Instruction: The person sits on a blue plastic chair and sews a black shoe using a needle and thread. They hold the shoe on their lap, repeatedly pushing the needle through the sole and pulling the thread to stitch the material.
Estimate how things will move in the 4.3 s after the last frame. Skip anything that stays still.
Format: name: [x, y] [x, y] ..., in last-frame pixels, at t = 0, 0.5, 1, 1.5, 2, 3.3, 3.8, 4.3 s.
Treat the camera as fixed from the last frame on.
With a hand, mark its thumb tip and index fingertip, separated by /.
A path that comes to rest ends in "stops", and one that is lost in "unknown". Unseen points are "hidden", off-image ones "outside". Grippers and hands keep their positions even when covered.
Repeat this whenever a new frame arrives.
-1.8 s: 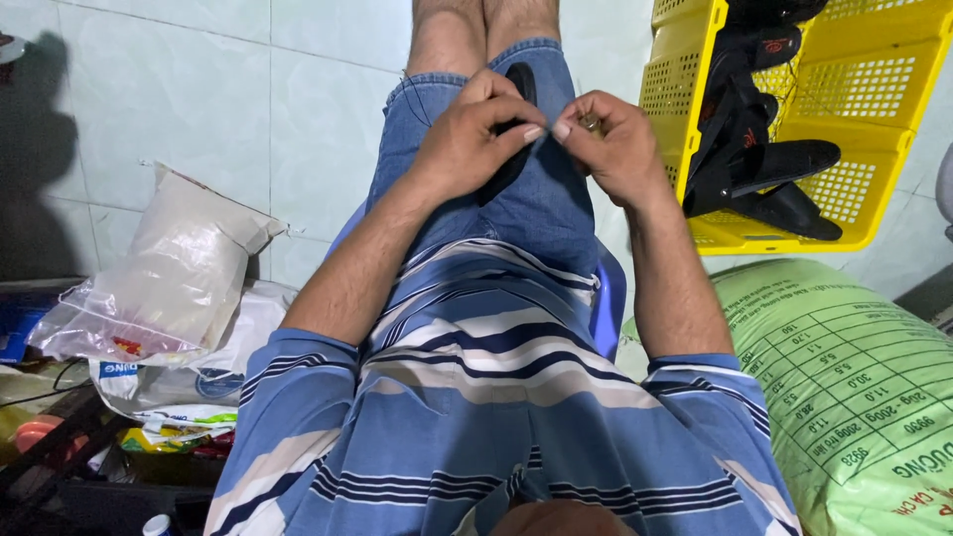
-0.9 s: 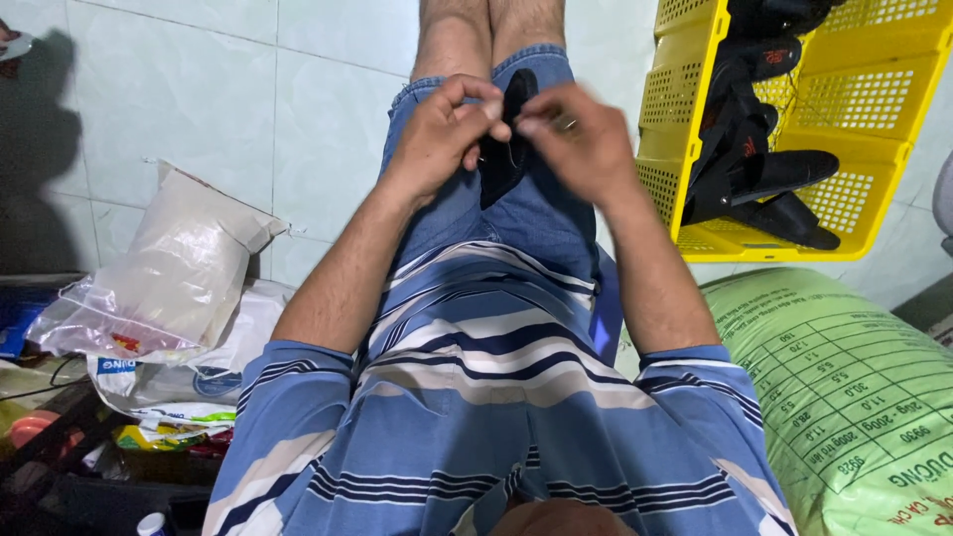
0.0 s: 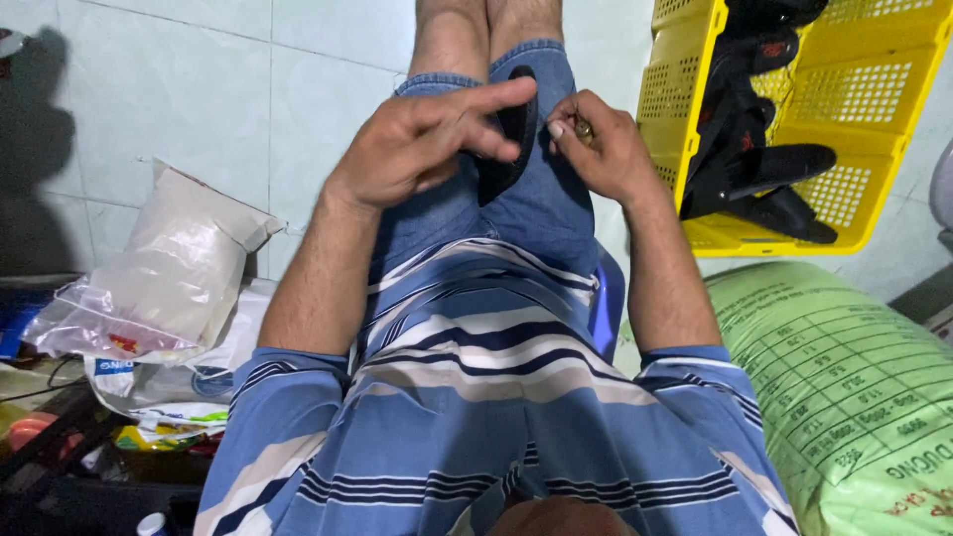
black slide sandal: [506, 134] [513, 132] [494, 158] [515, 144] [502, 157] [505, 139] [518, 128] [519, 150]
wooden-handled stitching needle (awl): [582, 130] [582, 142] [558, 195] [579, 167] [603, 136] [573, 168] [584, 156] [571, 170]
thin black thread: [539, 124] hidden hidden hidden [473, 174] [394, 137] [394, 137] [409, 129]
left hand: [469, 142]/[491, 146] [527, 154]/[516, 99] [511, 199]/[497, 143] [519, 176]/[529, 165] [449, 119]/[464, 117] [525, 169]/[525, 159] [547, 161]/[547, 154] [502, 173]/[514, 171]
right hand: [553, 131]/[550, 121] [556, 135]/[545, 129] [532, 186]/[524, 181] [538, 132]/[529, 115] [573, 118]/[568, 108] [567, 175]/[541, 147] [577, 157]/[558, 142] [563, 171]/[549, 152]

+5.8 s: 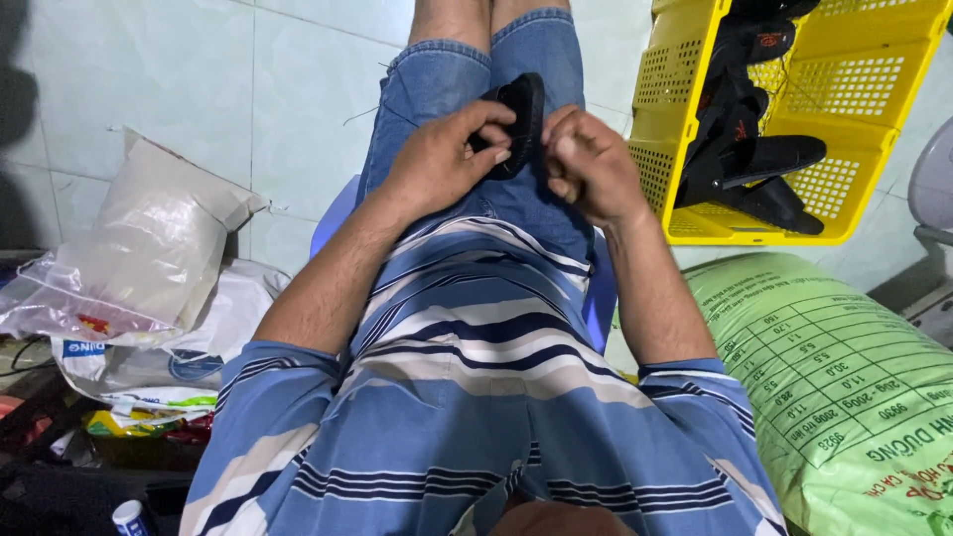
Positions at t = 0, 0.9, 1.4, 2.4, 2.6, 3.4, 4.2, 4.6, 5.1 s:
black slide sandal: [512, 125] [506, 126] [509, 127] [514, 123] [513, 125] [508, 110] [521, 119] [536, 119] [536, 109]
wooden-handled stitching needle (awl): [578, 149] [837, 130] [577, 135] [594, 152] [601, 128] [575, 144] [569, 133] stops
thin black thread: [380, 101] [580, 128] [536, 133] hidden hidden [406, 102] [519, 142] [530, 136] [543, 130]
left hand: [502, 152]/[512, 116] [486, 128]/[492, 136] [478, 153]/[502, 146] [517, 150]/[525, 112] [488, 123]/[487, 111] [528, 142]/[527, 132] [496, 148]/[499, 148] [523, 134]/[537, 101] [526, 137]/[542, 105]
right hand: [557, 141]/[554, 150] [920, 81]/[920, 79] [547, 130]/[547, 123] [552, 150]/[555, 153] [581, 141]/[569, 112] [569, 149]/[544, 118] [565, 138]/[555, 121] stops

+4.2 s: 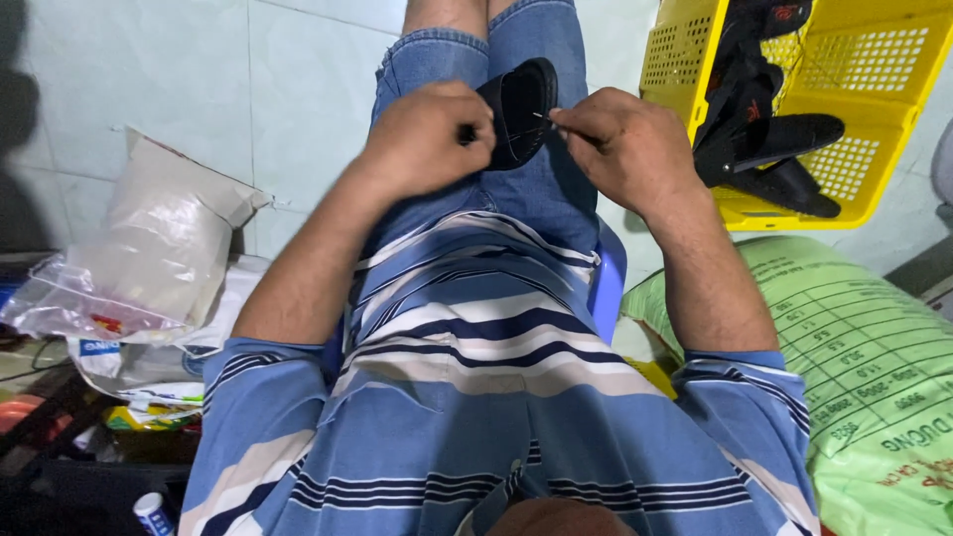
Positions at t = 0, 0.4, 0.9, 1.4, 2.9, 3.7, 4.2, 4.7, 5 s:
black slide sandal: [517, 113] [532, 114] [532, 103] [517, 117] [507, 112] [505, 102] [504, 117] [511, 93] [515, 90]
wooden-handled stitching needle (awl): [567, 127] [574, 130] [568, 131] [608, 127] [579, 117] [598, 129] [567, 127] [573, 120] [580, 115]
thin black thread: [515, 137] [526, 131] [539, 125] [553, 118] [527, 123] hidden hidden [418, 74] [418, 74]
left hand: [492, 145]/[495, 144] [519, 130]/[532, 95] [522, 132]/[538, 99] [511, 121]/[541, 92] [482, 156]/[496, 168] [531, 152]/[536, 107] [454, 127]/[471, 81] [539, 129]/[546, 115] [547, 125]/[552, 113]
right hand: [562, 132]/[552, 115] [562, 132]/[553, 113] [563, 139]/[549, 115] [567, 132]/[571, 117] [552, 118]/[549, 98] [566, 129]/[564, 118] [573, 130]/[540, 112] [572, 130]/[555, 102] [584, 113]/[560, 102]

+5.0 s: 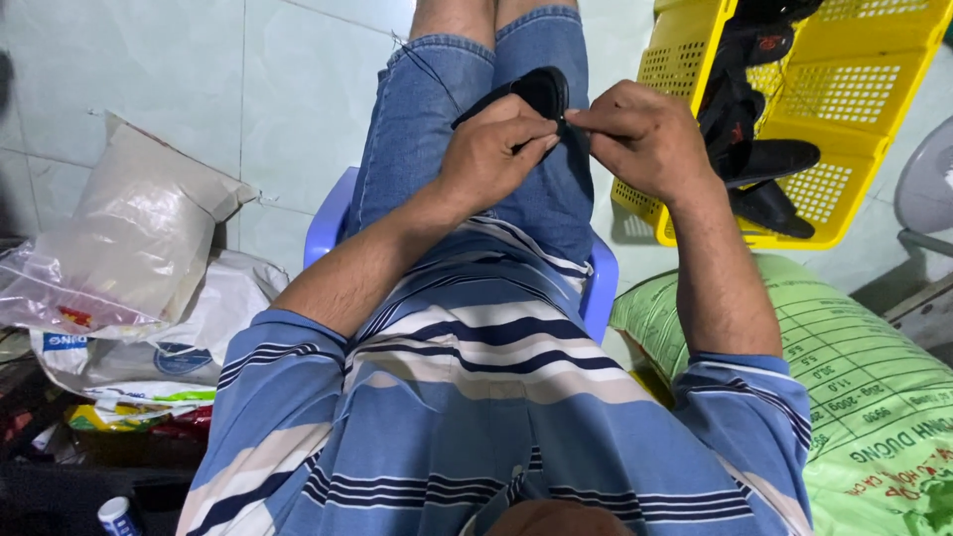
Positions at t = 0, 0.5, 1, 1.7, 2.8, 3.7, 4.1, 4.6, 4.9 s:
black slide sandal: [524, 101] [538, 122] [547, 127] [528, 127] [523, 131] [527, 133] [514, 130] [525, 120] [525, 113]
wooden-handled stitching needle (awl): [587, 130] [579, 134] [575, 136] [612, 130] hidden [600, 138] [628, 133] [585, 136] [593, 134]
thin black thread: [429, 77] [519, 143] [537, 134] [565, 120] [566, 122] [508, 136] [480, 142] [437, 79] [437, 79]
left hand: [553, 137]/[559, 126] [512, 152]/[513, 150] [528, 131]/[540, 106] [519, 149]/[530, 110] [501, 136]/[514, 133] [526, 137]/[533, 103] [321, 26]/[322, 18] [535, 145]/[531, 127] [544, 137]/[543, 126]
right hand: [590, 127]/[567, 116] [573, 140]/[561, 120] [568, 143]/[560, 123] [571, 123]/[574, 125] [935, 100]/[908, 89] [563, 132]/[561, 128] [598, 131]/[580, 96] [585, 134]/[551, 115] [588, 134]/[557, 112]

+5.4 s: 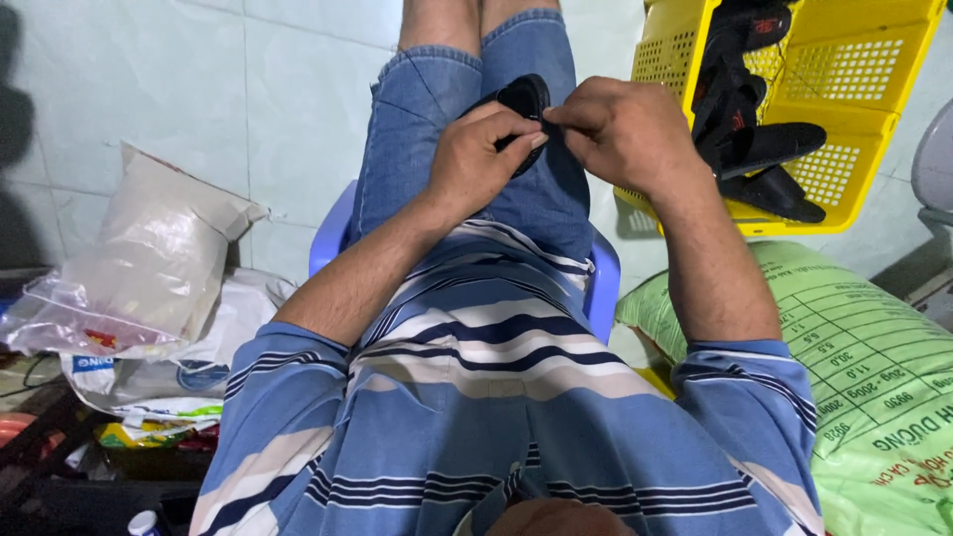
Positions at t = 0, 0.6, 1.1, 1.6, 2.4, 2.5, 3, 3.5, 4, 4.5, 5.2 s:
black slide sandal: [515, 113] [523, 130] [513, 129] [509, 130] [505, 132] [504, 130] [512, 133] [514, 128] [499, 129] [490, 132] [497, 118]
wooden-handled stitching needle (awl): [564, 127] [563, 131] [609, 130] [591, 122] [710, 76] [837, 62] [576, 119] [584, 125] [567, 159] [623, 135] [570, 155]
thin black thread: [414, 98] [498, 110] [560, 118] [551, 123] [583, 103] [603, 95] [539, 124] [504, 123] [478, 122] [458, 121] [401, 105]
left hand: [540, 135]/[541, 128] [517, 123]/[524, 103] [515, 110]/[539, 94] [507, 151]/[522, 102] [487, 118]/[497, 105] [483, 127]/[496, 117] [471, 174]/[486, 193] [515, 131]/[521, 102] [518, 168]/[514, 112] [295, 55]/[306, 46] [522, 151]/[520, 140]
right hand: [568, 128]/[548, 111] [563, 139]/[548, 117] [592, 142]/[586, 99] [557, 121]/[554, 129] [738, 19]/[729, 28] [902, 12]/outside [545, 116]/[542, 112] [548, 128]/[543, 121] [543, 150]/[541, 142] [594, 140]/[575, 106] [566, 157]/[537, 130]

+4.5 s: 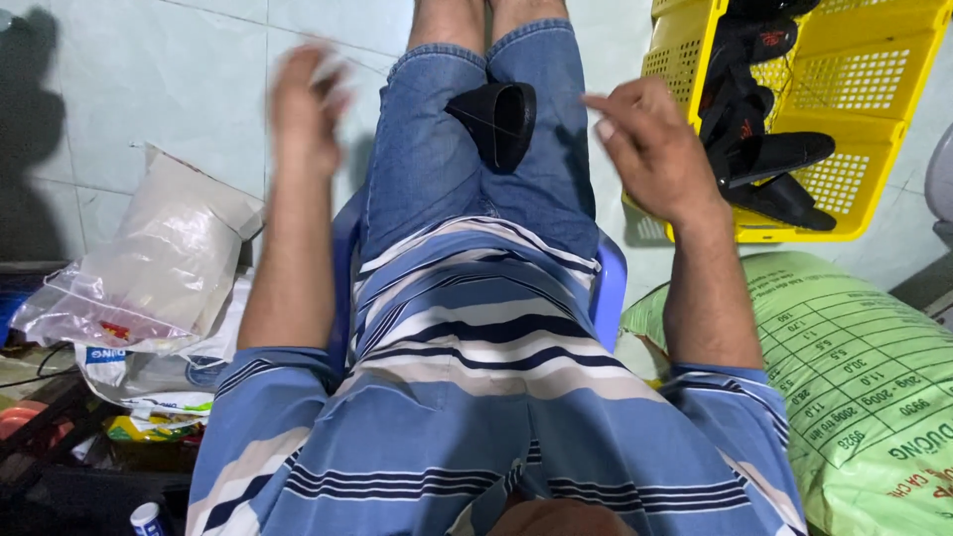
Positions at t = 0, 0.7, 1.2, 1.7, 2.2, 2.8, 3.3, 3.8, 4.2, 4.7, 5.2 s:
black slide sandal: [497, 124] [504, 112] [513, 97] [518, 97] [520, 117] [510, 121] [509, 111] [506, 125] [519, 121] [516, 125] [506, 120]
wooden-handled stitching needle (awl): [625, 127] [575, 149] [571, 126] [565, 134] [638, 145] [585, 147] [554, 145] [573, 144] [588, 143] stops
thin black thread: [468, 118] [414, 99] [468, 108] [523, 117] [578, 125] [541, 133] [512, 139] [549, 147] [486, 123] [411, 95] [340, 68]
left hand: [317, 53]/[327, 46] [528, 145]/[527, 135] [550, 133]/[551, 127] [531, 128]/[542, 120] [530, 125]/[553, 105] [505, 152]/[515, 116] [507, 132]/[508, 105] [488, 156]/[502, 158] [458, 159]/[481, 167] [517, 144]/[529, 109] [315, 69]/[293, 46]
right hand: [598, 131]/[579, 99] [571, 151]/[543, 124] [571, 133]/[557, 113] [564, 137]/[549, 118] [627, 153]/[608, 117] [558, 141]/[557, 149] [523, 145]/[531, 134] [662, 122]/[664, 115] [559, 134]/[554, 127] [557, 145]/[556, 139] [575, 146]/[559, 111]

